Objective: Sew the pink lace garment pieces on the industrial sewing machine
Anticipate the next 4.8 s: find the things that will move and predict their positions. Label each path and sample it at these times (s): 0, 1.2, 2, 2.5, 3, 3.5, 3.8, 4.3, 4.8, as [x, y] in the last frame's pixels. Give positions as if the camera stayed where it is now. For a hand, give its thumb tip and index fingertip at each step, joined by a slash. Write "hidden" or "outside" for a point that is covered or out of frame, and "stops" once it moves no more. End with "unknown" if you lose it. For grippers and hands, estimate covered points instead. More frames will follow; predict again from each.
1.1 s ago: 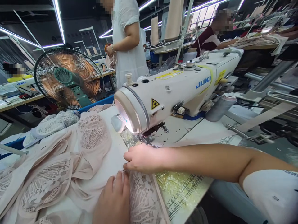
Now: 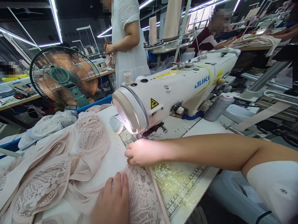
pink lace bra piece: [142, 196] [142, 191] [142, 190] [143, 194] [143, 195] [144, 198] [144, 201] [144, 191] [150, 187]
right hand: [138, 159]/[137, 161] [137, 154]/[135, 157] [144, 147]/[145, 152] [142, 155]/[140, 157] [141, 156]/[139, 158] [136, 162]/[131, 165] [135, 165]/[130, 168] [144, 152]/[143, 152] [142, 153]/[138, 152]

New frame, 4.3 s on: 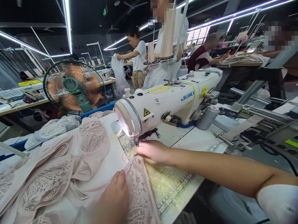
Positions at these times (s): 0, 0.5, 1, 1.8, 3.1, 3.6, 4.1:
pink lace bra piece: [139, 192] [144, 189] [141, 188] [147, 188] [148, 190] [149, 194] [148, 191]
left hand: [113, 187]/[124, 176] [137, 186]/[134, 168] [134, 187]/[130, 171] [143, 173]/[132, 162] stops
right hand: [140, 156]/[139, 155] [139, 156]/[135, 155] [135, 158]/[133, 159] [136, 159]/[136, 161] [138, 155]/[137, 159] [141, 151]/[143, 156] [142, 147]/[141, 152]

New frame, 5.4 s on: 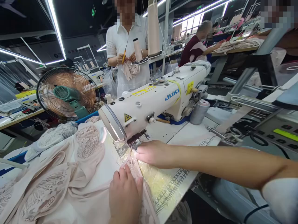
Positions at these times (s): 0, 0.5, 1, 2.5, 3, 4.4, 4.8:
pink lace bra piece: [143, 196] [138, 200] [137, 196] [143, 199] [142, 195] [142, 208] [142, 212]
pink elastic strip: hidden [127, 157] [123, 163] [127, 162] [131, 157] [132, 153] [132, 153]
left hand: [135, 175]/[127, 165] [125, 171]/[123, 172] [126, 165]/[125, 165] [128, 166]/[125, 165] [127, 168]/[126, 166] unknown
right hand: [146, 156]/[146, 159] [173, 135]/[174, 136] [130, 161]/[129, 161] [132, 160]/[130, 161] [148, 169]/[148, 170] [126, 182]/[130, 176] [126, 182]/[128, 175]

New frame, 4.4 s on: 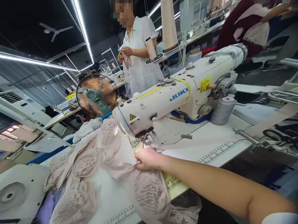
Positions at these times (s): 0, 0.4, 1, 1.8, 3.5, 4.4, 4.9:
pink lace bra piece: [148, 190] [147, 192] [149, 194] [149, 193] [151, 195] [148, 194] [168, 203]
pink elastic strip: [142, 146] [142, 146] [142, 146] [142, 146] hidden [132, 158] [129, 154]
right hand: [137, 168]/[140, 164] [136, 168]/[139, 163] [136, 169]/[137, 163] [136, 170]/[137, 164] [137, 167]/[129, 153] [141, 166]/[137, 156] unknown

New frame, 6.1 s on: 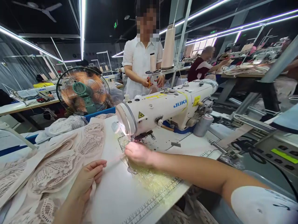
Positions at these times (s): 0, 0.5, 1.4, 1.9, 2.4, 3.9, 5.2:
pink elastic strip: [116, 159] [117, 158] [125, 152] [125, 154] [126, 152] [128, 154] [129, 154]
left hand: [106, 166]/[105, 163] [106, 161]/[105, 156] [124, 152]/[123, 158] [123, 152]/[122, 157] [124, 153]/[126, 153] stops
right hand: [129, 154]/[128, 157] [130, 152]/[127, 154] [132, 153]/[130, 154] [137, 159]/[131, 156] unknown

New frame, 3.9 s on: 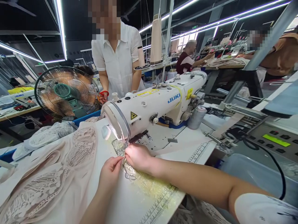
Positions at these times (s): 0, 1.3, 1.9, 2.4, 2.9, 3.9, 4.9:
pink elastic strip: [124, 158] [124, 158] [125, 161] [125, 160] [122, 165] [121, 166] [119, 162]
left hand: [121, 160]/[125, 159] [119, 160]/[123, 159] [124, 162]/[126, 162] [123, 163]/[123, 163] [122, 166]/[123, 165] [122, 167]/[124, 170] [118, 164]/[120, 162]
right hand: [127, 154]/[129, 157] [134, 173]/[135, 174] [127, 162]/[128, 162] [130, 175]/[138, 171] [124, 164]/[125, 165] [122, 166]/[124, 166] [128, 166]/[128, 167]

